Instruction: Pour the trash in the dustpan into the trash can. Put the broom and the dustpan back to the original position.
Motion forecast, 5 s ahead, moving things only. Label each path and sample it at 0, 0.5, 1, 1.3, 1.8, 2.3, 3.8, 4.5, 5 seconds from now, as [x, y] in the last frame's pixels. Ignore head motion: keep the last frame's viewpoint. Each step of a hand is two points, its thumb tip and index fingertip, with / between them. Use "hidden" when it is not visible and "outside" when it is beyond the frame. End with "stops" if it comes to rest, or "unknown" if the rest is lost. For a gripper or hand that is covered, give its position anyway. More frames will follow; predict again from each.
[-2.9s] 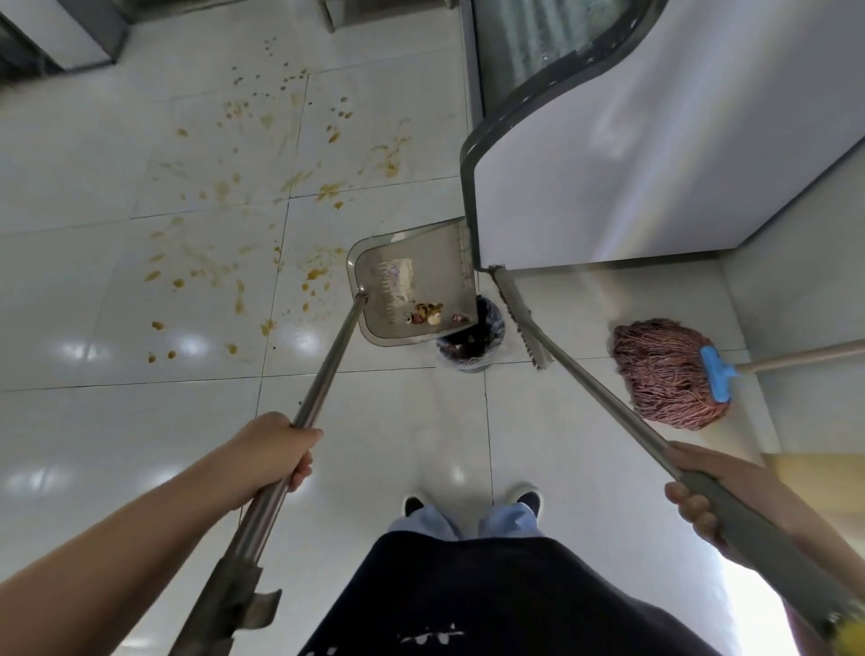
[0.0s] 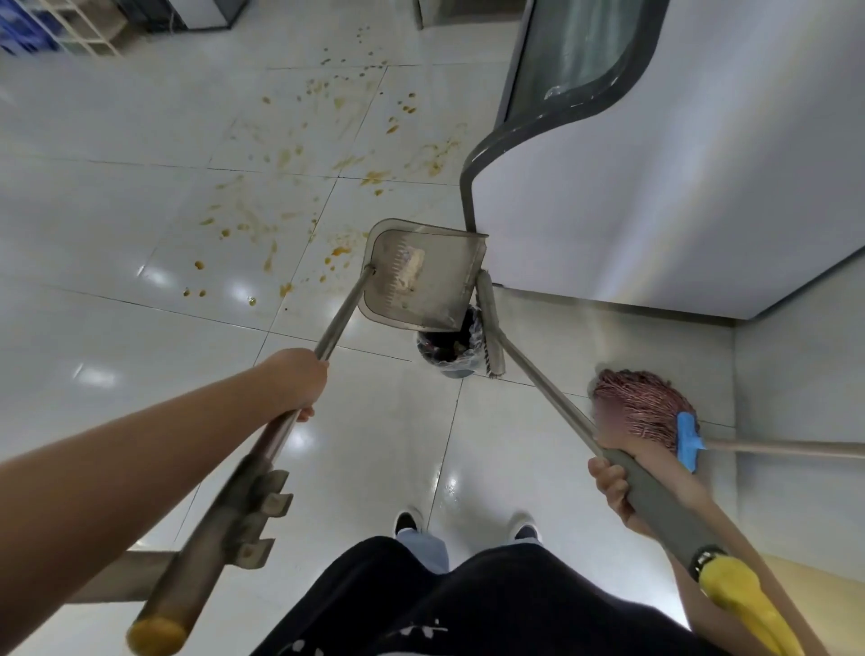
long-handled gray dustpan: hidden [377, 284] [334, 378] [351, 399] [373, 417] [393, 433] [554, 340] [545, 313] [542, 306]
broom with gray and yellow handle: hidden [533, 407] [486, 444] [477, 466] [498, 489] [523, 505] [647, 331] [656, 213] [698, 146]

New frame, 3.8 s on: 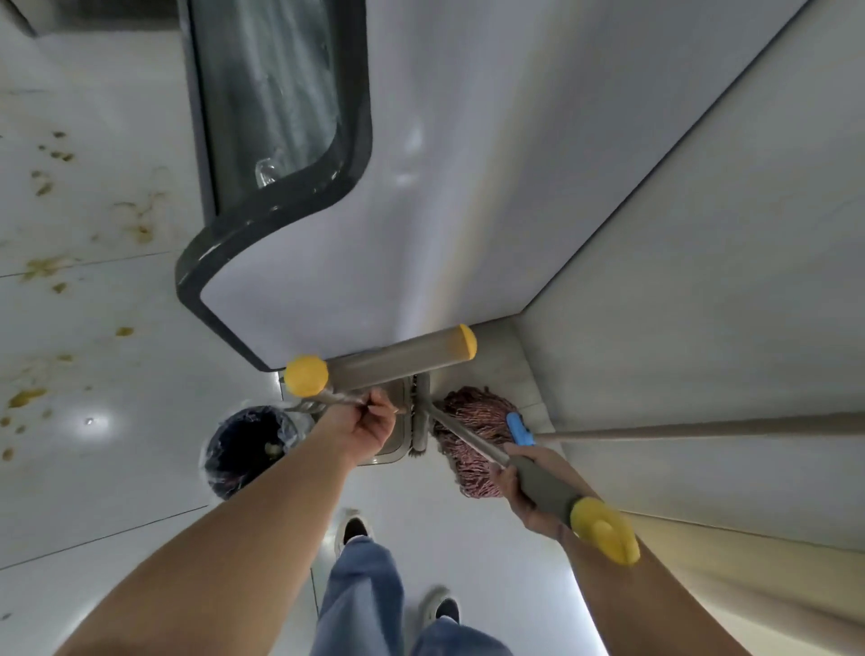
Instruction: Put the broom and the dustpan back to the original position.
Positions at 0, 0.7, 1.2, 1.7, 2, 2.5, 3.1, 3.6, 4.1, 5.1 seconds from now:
long-handled gray dustpan: [385, 426] [361, 403] [355, 397] [347, 404] [360, 415] stops
broom with gray and yellow handle: [489, 450] [444, 324] [463, 262] [460, 274] [442, 274] [429, 268] [438, 258] [428, 268] [419, 257] [438, 291]
left hand: [382, 398]/[386, 392] [378, 381]/[384, 384] [397, 360]/[405, 356] [411, 337]/[417, 340] [421, 248]/[406, 230] [424, 197]/[427, 201] [435, 178]/[436, 160] [422, 200]/[413, 210] [411, 205]/[384, 207] [494, 190]/[518, 208]
right hand: [498, 447]/[490, 461] [490, 216]/[432, 253] [449, 206]/[470, 219] [432, 236]/[456, 228] [423, 233]/[428, 223] [414, 232]/[409, 223] [426, 215]/[424, 198] [421, 232]/[424, 208] [438, 232]/[440, 219] [783, 384]/[762, 388]

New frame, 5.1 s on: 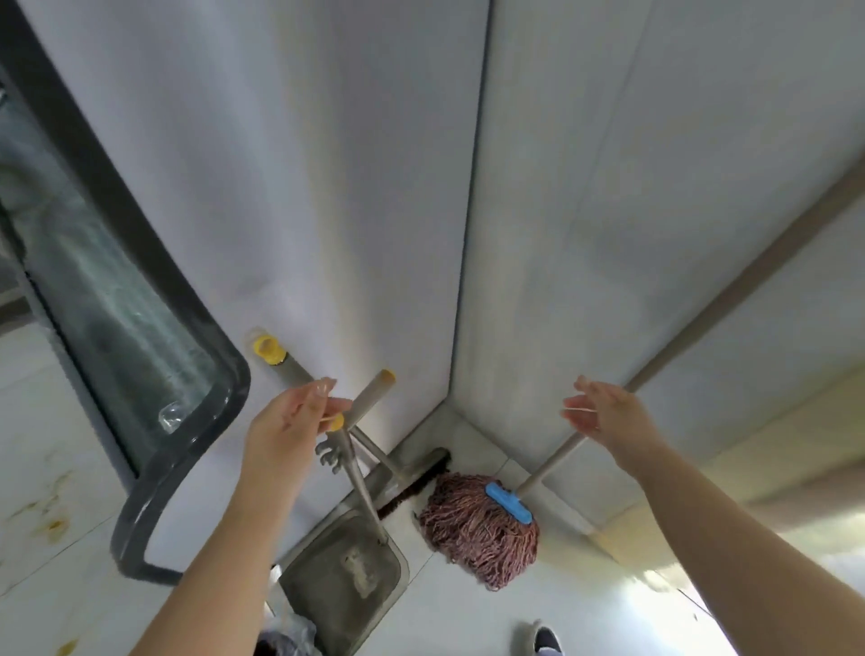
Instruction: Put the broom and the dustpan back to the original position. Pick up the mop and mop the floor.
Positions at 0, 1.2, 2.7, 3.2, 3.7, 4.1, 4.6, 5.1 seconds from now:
red string mop with blue-tipped handle: [484, 525] [618, 503] outside hidden hidden hidden hidden hidden
left hand: [322, 380]/[342, 382] [573, 351]/[594, 370] [767, 442]/[786, 459] outside unknown
right hand: [574, 378]/[569, 386] [634, 323]/[654, 341] outside unknown

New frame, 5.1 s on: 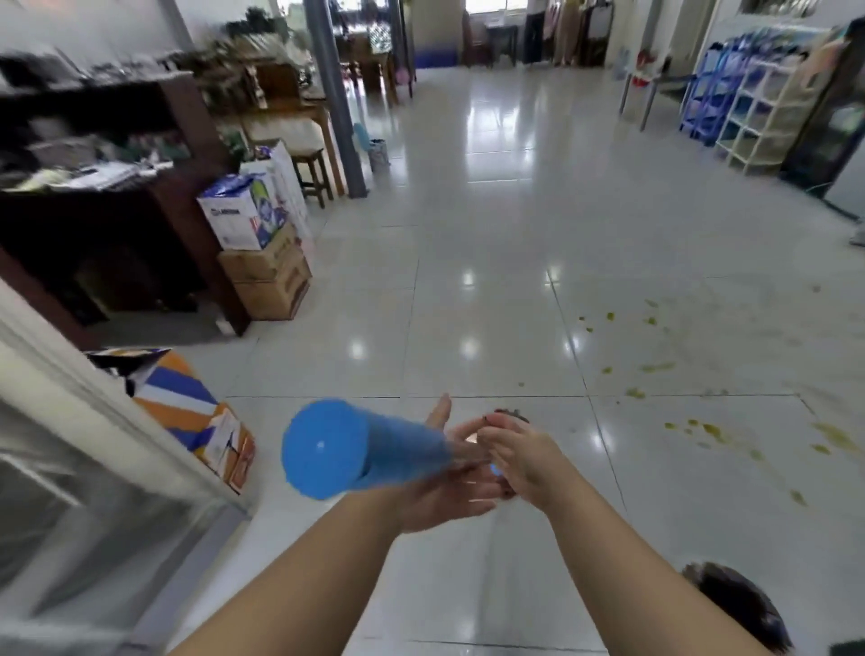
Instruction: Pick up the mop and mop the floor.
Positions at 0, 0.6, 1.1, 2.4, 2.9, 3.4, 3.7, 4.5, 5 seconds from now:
red string mop with blue-tipped handle: [500, 440] [456, 551] [477, 464] [608, 303] [632, 316] [612, 272] [561, 252] [515, 305] [609, 324]
left hand: [460, 389]/[510, 434] outside outside [476, 374]/[464, 386] [497, 344]/[480, 351] [485, 288]/[468, 287] [434, 283]/[419, 282] [398, 305]/[384, 297] [504, 324]/[487, 324]
right hand: [481, 435]/[479, 420] outside [371, 614]/[354, 649] [530, 364]/[520, 377] [532, 362]/[523, 373] [521, 310]/[524, 312] [479, 309]/[482, 301] [439, 331]/[427, 328] [538, 358]/[522, 350]

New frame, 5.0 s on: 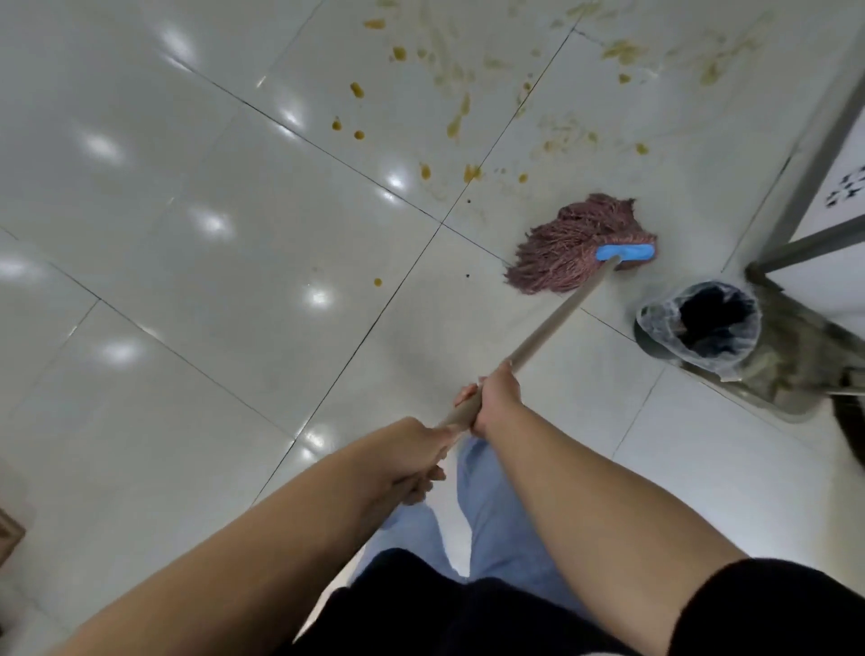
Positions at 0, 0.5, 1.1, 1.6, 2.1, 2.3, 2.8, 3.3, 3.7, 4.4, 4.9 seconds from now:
red string mop with blue-tipped handle: [584, 246] [747, 38] outside outside outside outside outside outside outside outside outside
left hand: [463, 425]/[445, 460] [640, 186]/[628, 199] outside outside outside outside [493, 38]/[472, 50] outside outside outside outside/[648, 33]
right hand: [499, 358]/[481, 381] [633, 159]/[624, 173] outside outside outside outside [536, 76]/[529, 94] outside/[628, 10] outside outside [614, 37]/[602, 68]

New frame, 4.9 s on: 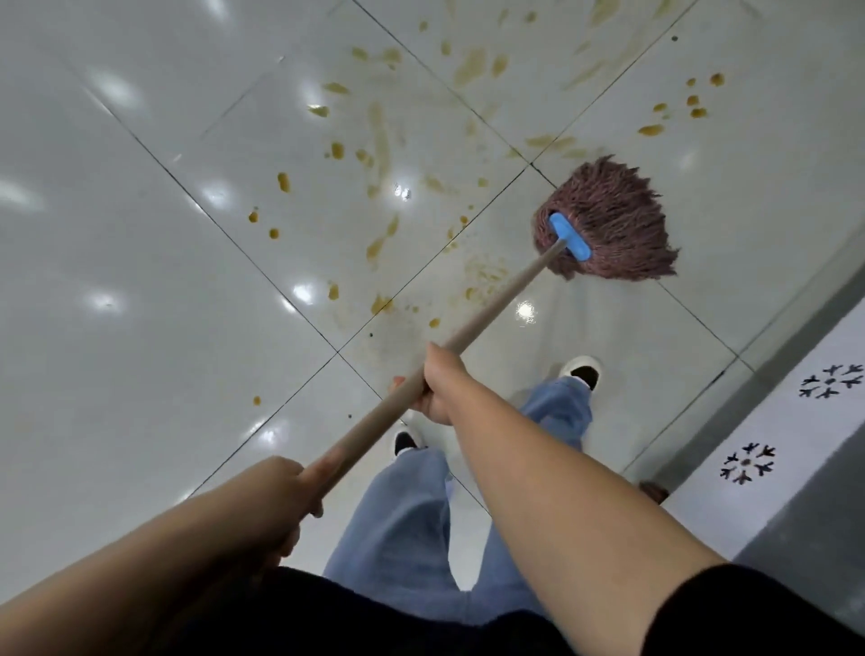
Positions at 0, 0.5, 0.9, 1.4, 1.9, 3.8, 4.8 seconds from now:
red string mop with blue-tipped handle: [604, 223] [739, 115] outside outside outside outside outside
left hand: [335, 446]/[317, 515] [570, 285]/[545, 340] outside outside outside outside outside
right hand: [424, 348]/[421, 360] [577, 228]/[551, 252] [805, 59]/[774, 77] outside outside [710, 130]/[700, 155] outside

